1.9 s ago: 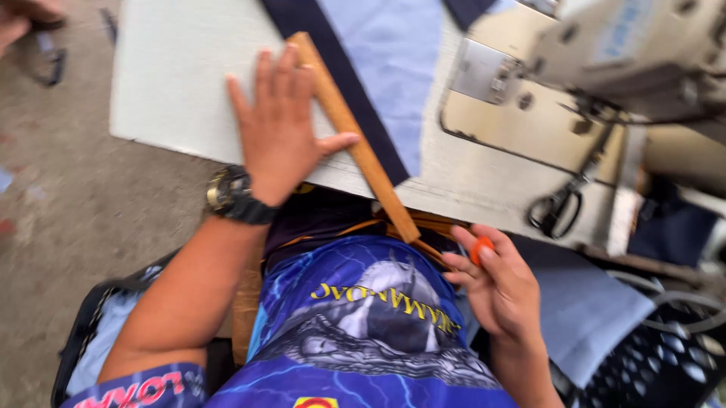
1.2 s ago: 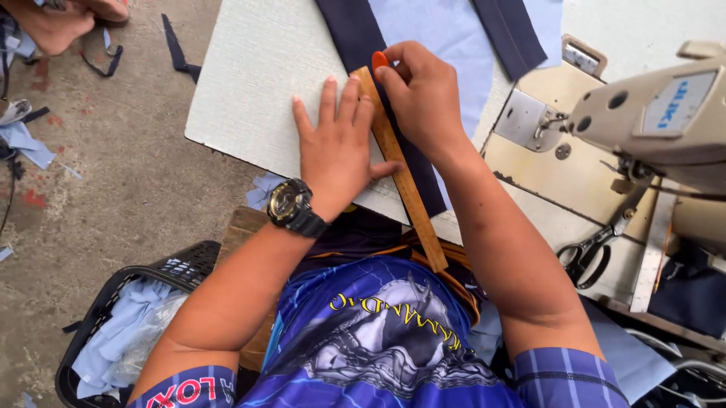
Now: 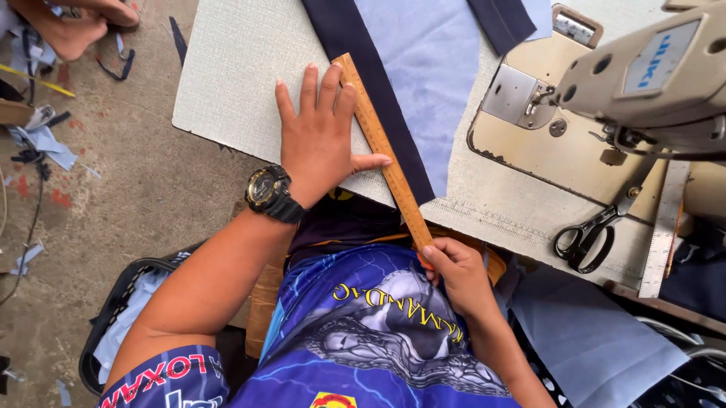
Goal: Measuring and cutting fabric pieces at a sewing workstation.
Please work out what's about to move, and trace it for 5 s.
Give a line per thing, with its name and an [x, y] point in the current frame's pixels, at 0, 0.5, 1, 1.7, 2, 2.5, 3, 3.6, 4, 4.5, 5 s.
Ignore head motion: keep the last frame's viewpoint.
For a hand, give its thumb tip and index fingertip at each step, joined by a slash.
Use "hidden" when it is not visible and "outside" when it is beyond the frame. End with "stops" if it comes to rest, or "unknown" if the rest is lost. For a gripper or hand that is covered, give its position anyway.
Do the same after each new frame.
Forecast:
wooden ruler: [385, 155] [455, 126] [344, 114] [365, 93] [363, 90] stops
orange tailor's chalk: [424, 262] [474, 272] [434, 235] [427, 209] [423, 207] stops
light blue fabric piece with navy band: [408, 79] [394, 83] [424, 90] stops
left hand: [391, 160]/[346, 89] [413, 195]/[395, 136] [337, 84]/[341, 82] [288, 30]/[289, 4] [300, 33]/[317, 9] [301, 36]/[318, 13] [298, 37]/[317, 15] [289, 32]/outside [281, 2]/outside [304, 11]/outside [320, 16]/outside
right hand: [429, 248]/[425, 259] [479, 257]/[472, 260] [411, 233]/[420, 225] [412, 202]/[427, 201] [408, 199]/[423, 199] [398, 199]/[418, 202] stops

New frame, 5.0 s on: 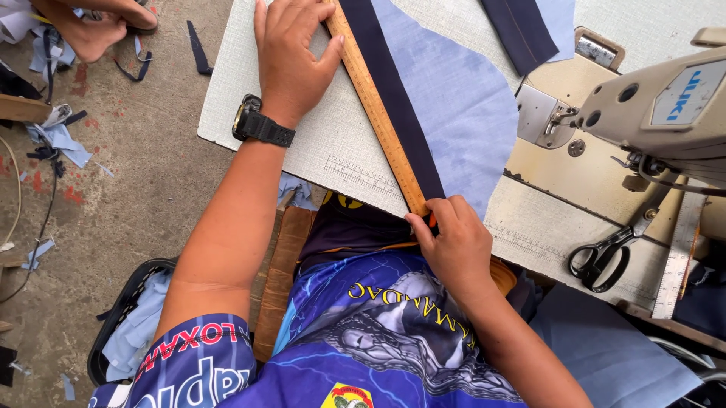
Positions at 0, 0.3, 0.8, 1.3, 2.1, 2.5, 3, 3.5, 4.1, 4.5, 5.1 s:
wooden ruler: [375, 109] [376, 109] [374, 109] [375, 109] [374, 113] [373, 110] [373, 106] [374, 112] [367, 96] [383, 92] [634, 280]
orange tailor's chalk: [432, 221] [432, 222] [432, 221] [432, 220] [422, 173] [401, 136] [393, 125] [402, 145] [412, 168] [443, 173] [549, 202]
light blue fabric piece with navy band: [442, 109] [442, 109] [442, 109] [442, 109] [442, 109] [442, 109] [442, 109] [442, 109] [442, 109] [442, 109] [421, 83]
left hand: [340, 37]/[336, 15] [340, 36]/[337, 34] [306, 42]/[333, 7] [327, 42]/[334, 28] [382, 113]/[325, 11] [380, 115]/[325, 10] [379, 114]/[325, 12] [376, 117]/[322, 13] [373, 136]/[321, 65] [385, 211]/[358, 161] [429, 88]/[378, 8]
right hand: [410, 215]/[429, 215] [408, 215]/[429, 214] [409, 215]/[429, 214] [409, 215]/[428, 214] [424, 179]/[417, 159] [405, 144]/[405, 144] [395, 134]/[397, 129] outside [396, 181]/[410, 154] [438, 173]/[433, 163] [638, 355]/[634, 342]

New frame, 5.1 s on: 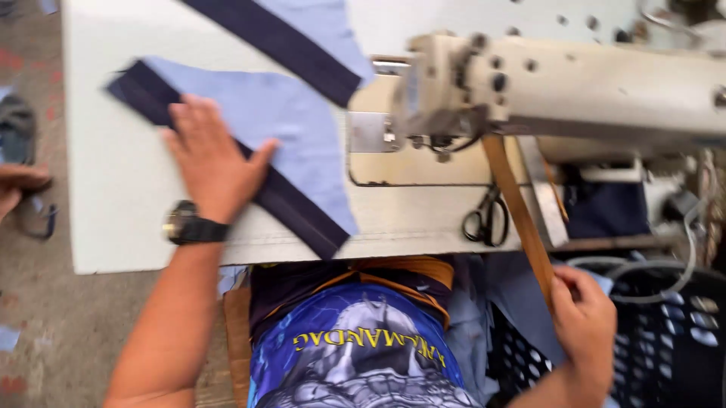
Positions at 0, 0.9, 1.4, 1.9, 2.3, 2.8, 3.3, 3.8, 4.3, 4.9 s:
wooden ruler: [522, 221] [512, 178] stops
orange tailor's chalk: [414, 190] [544, 171] stops
black-handled scissors: [491, 202] [488, 201] [440, 248] [386, 271] [372, 274] [366, 270] [369, 271] [376, 271] [375, 272] [353, 259]
light blue fabric piece with navy band: [272, 142] [253, 144] [261, 151] [262, 152] [265, 153] [267, 154] [249, 137] [241, 138] [264, 146] [263, 145]
left hand: [278, 144]/[205, 101] [293, 213]/[233, 170] [325, 256]/[301, 231] [301, 245]/[301, 248] [307, 246]/[308, 248] [313, 245]/[311, 246] [314, 247]/[311, 245] [312, 244]/[310, 242] [307, 245]/[307, 244] [314, 246]/[315, 245]
right hand: [556, 281]/[550, 271] [479, 220]/[495, 193] [456, 294]/[457, 249] [416, 317]/[402, 274] [406, 325]/[391, 281] [398, 321]/[386, 280] [402, 322]/[391, 281] [406, 317]/[395, 277] [412, 320]/[396, 281] [383, 309]/[371, 267]

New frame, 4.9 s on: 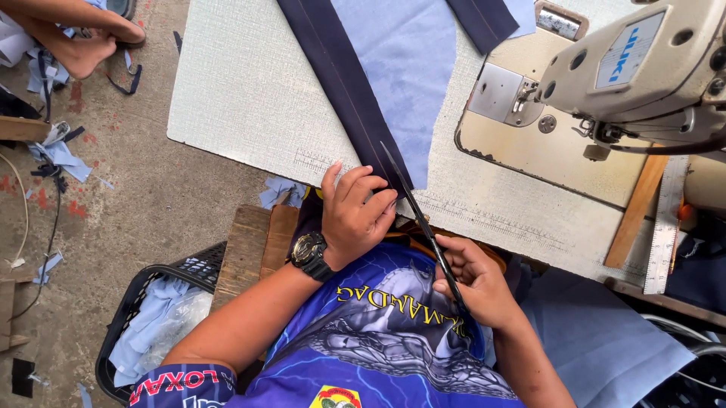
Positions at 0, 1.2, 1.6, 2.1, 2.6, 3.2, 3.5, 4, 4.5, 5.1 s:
black-handled scissors: [424, 224] [403, 192] [407, 199] [405, 204] [401, 198] [404, 195] [394, 182] [388, 166] [386, 162] [382, 150]
left hand: [392, 196]/[394, 196] [392, 196]/[390, 198] [395, 203]/[386, 183] [384, 198]/[379, 181] [384, 199]/[379, 181] [385, 203]/[380, 186] [385, 206]/[380, 188] [384, 208]/[379, 191] [391, 213]/[388, 183] [393, 223]/[395, 192]
right hand: [434, 284]/[436, 239] [414, 253]/[418, 208] [417, 259]/[422, 214] [416, 264]/[419, 220] [409, 258]/[413, 214] [409, 257]/[415, 213] [401, 242]/[406, 200] [395, 230]/[401, 186] [395, 224]/[400, 183] [389, 212]/[395, 171]

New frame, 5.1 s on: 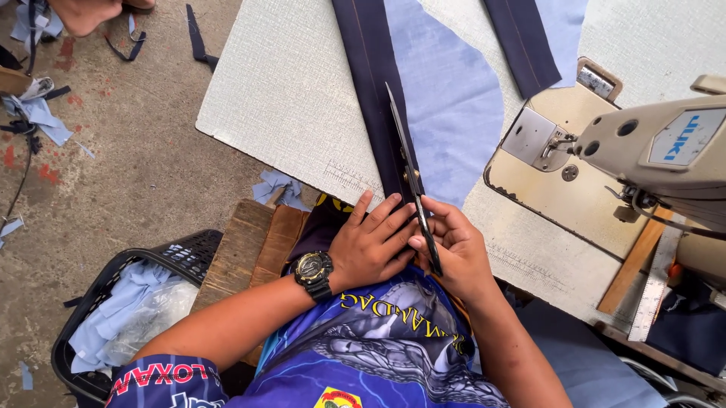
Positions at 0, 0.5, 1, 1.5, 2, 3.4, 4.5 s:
black-handled scissors: [413, 177] [403, 157] [399, 135] [400, 133] [390, 112] [376, 47] [456, 211]
light blue fabric piece with navy band: [429, 111] [426, 108] [429, 107] [427, 105] [427, 101] [433, 75] [421, 113]
left hand: [414, 250]/[422, 220] [414, 250]/[418, 225] [414, 249]/[418, 225] [412, 250]/[420, 223] [411, 250]/[420, 222] [411, 251]/[421, 222] [368, 64]/[371, 66]
right hand: [412, 239]/[422, 199] [406, 219]/[415, 180] [400, 197]/[410, 161] [403, 199]/[413, 161] [387, 172]/[400, 137] [370, 106]/[385, 75] [449, 271]/[462, 229]

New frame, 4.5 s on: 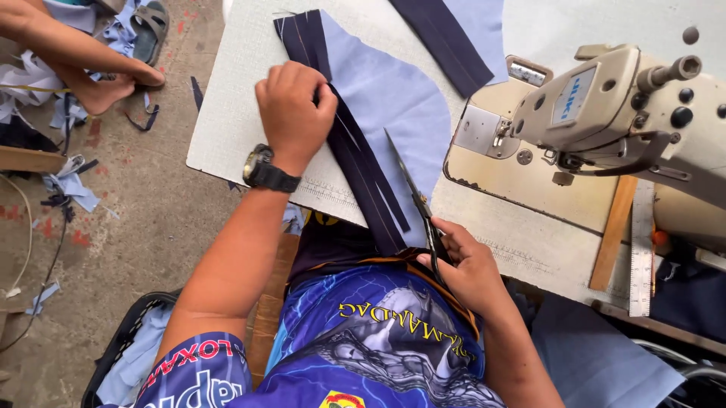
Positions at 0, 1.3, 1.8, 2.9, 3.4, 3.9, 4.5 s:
black-handled scissors: [421, 204] [531, 352] [589, 260] [439, 258] [436, 263] [442, 270] [421, 255]
light blue fabric piece with navy band: [380, 125] [490, 210] [507, 167] stops
light blue fabric piece with navy band: [459, 36] [459, 36] [434, 45] [368, 92] [370, 108] stops
thin navy fabric strip: [363, 153] [165, 188] stops
left hand: [316, 87]/[319, 88] [461, 193]/[467, 166] [427, 106]/[415, 60] [377, 181]/[361, 134] [381, 219]/[368, 189] [374, 212]/[368, 199] [383, 215]/[372, 207]
right hand: [421, 260]/[430, 220] outside/[542, 374] [564, 301]/[593, 278] [445, 314]/[452, 268] [447, 324]/[451, 278] [455, 337]/[456, 289] [431, 314]/[432, 268]

